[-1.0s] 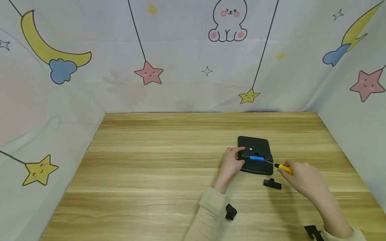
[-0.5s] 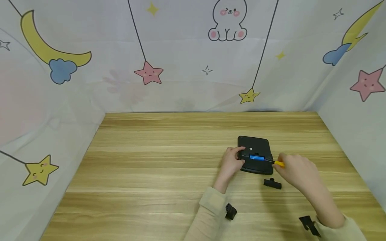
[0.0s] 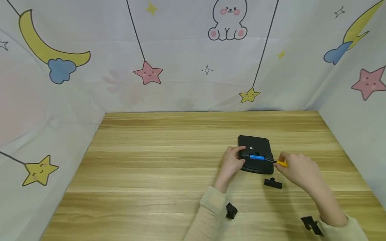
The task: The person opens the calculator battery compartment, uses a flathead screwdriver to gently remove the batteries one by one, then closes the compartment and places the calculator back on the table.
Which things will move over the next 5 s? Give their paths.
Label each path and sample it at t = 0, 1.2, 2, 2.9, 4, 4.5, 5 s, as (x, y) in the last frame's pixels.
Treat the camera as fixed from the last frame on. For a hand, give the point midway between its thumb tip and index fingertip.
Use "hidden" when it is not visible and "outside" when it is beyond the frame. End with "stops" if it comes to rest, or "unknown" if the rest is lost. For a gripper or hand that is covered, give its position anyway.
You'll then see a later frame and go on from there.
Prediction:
yellow-handled screwdriver: (283, 164) (289, 167) (292, 169) (292, 171) (286, 171) (290, 171) (292, 170)
right hand: (272, 164) (276, 167) (278, 168) (278, 170) (273, 169) (278, 167) (282, 168)

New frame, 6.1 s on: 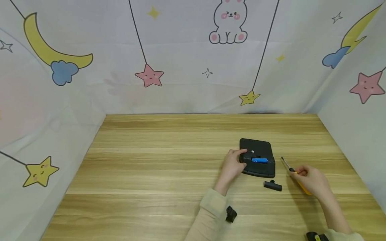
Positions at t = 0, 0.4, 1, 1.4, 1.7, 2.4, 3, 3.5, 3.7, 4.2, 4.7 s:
right hand: (287, 172) (288, 174) (289, 176) (288, 176) (288, 176) (289, 174) (290, 171) (286, 166) (284, 165) (275, 162) (269, 162)

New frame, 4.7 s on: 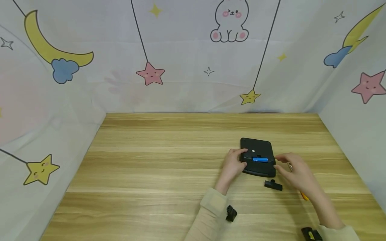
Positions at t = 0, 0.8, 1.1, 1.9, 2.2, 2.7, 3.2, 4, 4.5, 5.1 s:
right hand: (269, 162) (263, 159) (261, 159) (257, 160) stops

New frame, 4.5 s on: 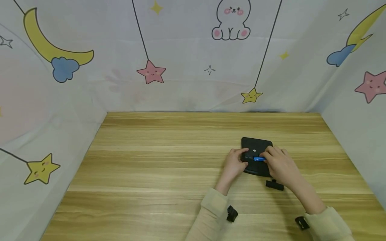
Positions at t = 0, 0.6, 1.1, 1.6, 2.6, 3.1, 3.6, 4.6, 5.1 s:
blue battery: (261, 159) (261, 159) (263, 159) (266, 161) (272, 162) (277, 166) (281, 170) (288, 173) (289, 174)
right hand: (258, 158) (258, 159) (260, 160) (262, 160) (269, 163) (273, 167) (277, 171) (284, 173) (284, 174)

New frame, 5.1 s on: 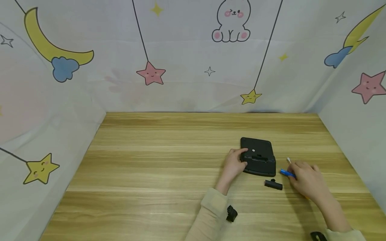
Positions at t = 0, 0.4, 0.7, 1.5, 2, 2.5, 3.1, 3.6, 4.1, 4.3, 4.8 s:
right hand: (283, 174) (281, 175) (280, 176) (279, 175) (278, 174) (278, 173) (275, 176) (269, 180) (266, 182) stops

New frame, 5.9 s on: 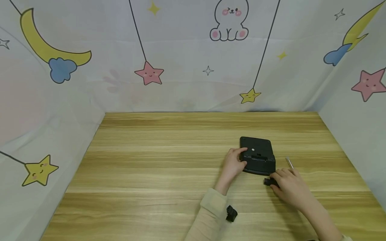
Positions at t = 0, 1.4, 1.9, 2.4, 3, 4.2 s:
black battery cover: (271, 182) (270, 172) (266, 166) (263, 161) (261, 158) (256, 154)
right hand: (266, 180) (262, 170) (259, 165) (257, 161) (255, 158) (252, 154)

